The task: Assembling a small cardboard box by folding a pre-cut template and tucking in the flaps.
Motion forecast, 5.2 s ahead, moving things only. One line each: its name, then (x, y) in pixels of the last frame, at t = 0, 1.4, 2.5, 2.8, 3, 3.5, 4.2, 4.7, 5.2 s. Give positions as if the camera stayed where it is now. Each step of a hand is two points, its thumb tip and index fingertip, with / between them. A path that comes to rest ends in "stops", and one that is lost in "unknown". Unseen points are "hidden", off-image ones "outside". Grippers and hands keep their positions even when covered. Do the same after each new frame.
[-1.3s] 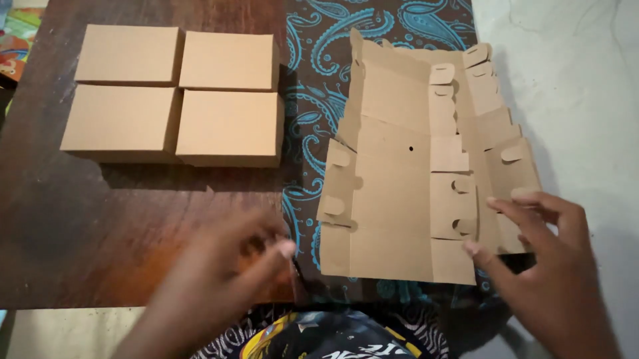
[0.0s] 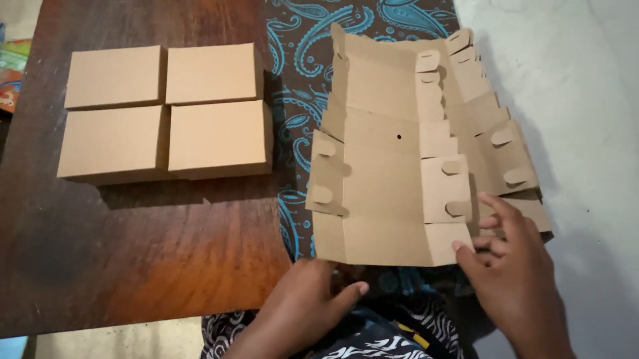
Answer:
cardboard box template: (384, 155) (387, 151) (391, 153) (388, 149) (387, 148) (387, 150) (387, 144) (396, 146) (395, 146)
left hand: (364, 283)/(350, 285) (345, 249)/(358, 232) (353, 246)/(367, 229) (364, 244)/(367, 223) (364, 235)/(364, 213) (358, 226)/(358, 213) (362, 218)/(346, 190) (355, 232)/(353, 233) (352, 216)/(351, 221)
right hand: (458, 244)/(482, 196) (418, 257)/(407, 228) (419, 258)/(414, 243) (419, 242)/(406, 219) (418, 235)/(408, 217) (409, 230)/(400, 210) (409, 218)/(424, 192) (423, 235)/(434, 229) (421, 218)/(423, 195)

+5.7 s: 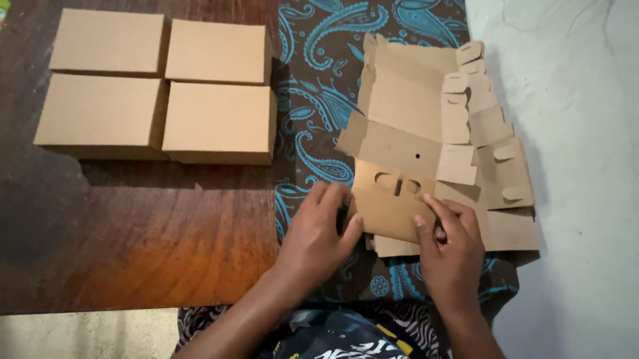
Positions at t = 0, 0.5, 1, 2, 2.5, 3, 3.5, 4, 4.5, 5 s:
cardboard box template: (404, 150) (401, 149) (405, 154) (394, 162) (396, 169) (394, 171) (395, 175) (388, 177) (319, 192) (319, 188)
left hand: (360, 217)/(349, 202) (367, 218)/(354, 160) (363, 224)/(374, 170) (369, 251)/(371, 202) (350, 268)/(370, 204) (353, 252)/(359, 197) (347, 246)/(361, 195) (344, 237)/(363, 220) (279, 269)/(295, 246) (284, 235)/(292, 236)
right hand: (420, 217)/(429, 195) (415, 219)/(488, 186) (416, 223)/(464, 174) (415, 236)/(411, 217) (403, 281)/(405, 237) (416, 278)/(411, 212) (426, 269)/(404, 222) (421, 243)/(402, 219) (365, 251)/(345, 232) (360, 239)/(359, 223)

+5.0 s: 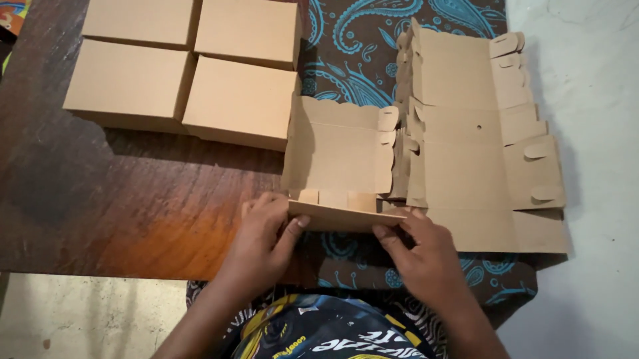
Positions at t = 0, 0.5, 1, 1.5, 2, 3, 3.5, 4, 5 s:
cardboard box template: (340, 175) (344, 177) (338, 182) (335, 184) (330, 185) (336, 173) (338, 178) (327, 174) (325, 172)
assembled cardboard box: (241, 101) (241, 101) (241, 101) (217, 94) (203, 89) stops
assembled cardboard box: (248, 30) (248, 30) (248, 30) (214, 22) (198, 17) (200, 27) stops
assembled cardboard box: (128, 83) (128, 83) (128, 83) (105, 78) (91, 70) stops
assembled cardboard box: (140, 19) (140, 19) (140, 19) (105, 17) (85, 13) (93, 18) stops
left hand: (304, 218)/(310, 221) (303, 204)/(304, 212) (301, 201)/(298, 210) (301, 202)/(297, 213) (301, 201)/(296, 213) (303, 196)/(295, 198) (304, 204)/(294, 171) (296, 201)/(295, 170) (291, 198)/(294, 175)
right hand: (378, 229)/(378, 213) (378, 223)/(391, 200) (296, 152)/(253, 53) (261, 144)/(232, 74) (248, 143)/(216, 75) (386, 212)/(394, 172) (385, 195)/(393, 167) (359, 199)/(362, 173) (432, 273)/(441, 205)

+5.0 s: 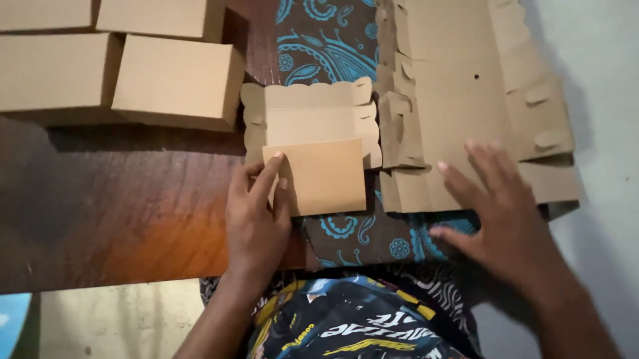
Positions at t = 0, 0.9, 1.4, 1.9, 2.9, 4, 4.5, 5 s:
stack of flat cardboard templates: (462, 100) (462, 93) (496, 48) (484, 45) (465, 41) (488, 25) (447, 52) (453, 64)
right hand: (439, 237)/(440, 166) (469, 196)/(434, 153) (531, 159)/(500, 86) unknown

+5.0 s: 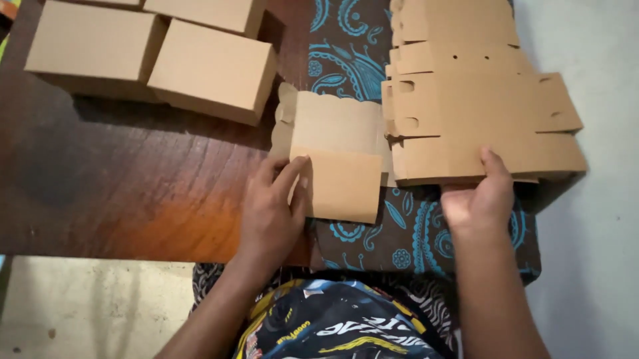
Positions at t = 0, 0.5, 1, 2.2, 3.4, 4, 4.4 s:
stack of flat cardboard templates: (471, 90) (482, 87) (464, 99) (471, 91) (464, 103) (460, 101) (467, 100)
right hand: (485, 148)/(490, 137) (532, 148)/(568, 128) (510, 176)/(591, 173) (404, 106)/(401, 69) (481, 122)/(492, 96) (475, 134)/(500, 123) (371, 203)/(370, 178)

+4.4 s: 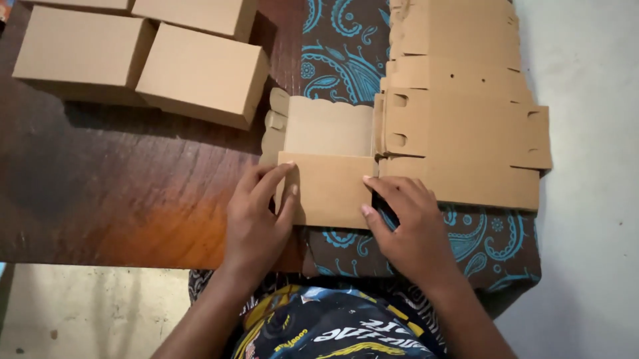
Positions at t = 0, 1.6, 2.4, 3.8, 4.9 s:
cardboard box template: (326, 162) (257, 43) (328, 171) (321, 151) (326, 158)
left hand: (291, 186)/(290, 165) (6, 51)/(63, 9) (290, 222)/(306, 222) (299, 177)/(281, 147) (314, 212)/(306, 189)
right hand: (363, 208)/(362, 182) (382, 203)/(377, 172) (379, 256)/(365, 213) (348, 201)/(355, 174) (347, 221)/(348, 203)

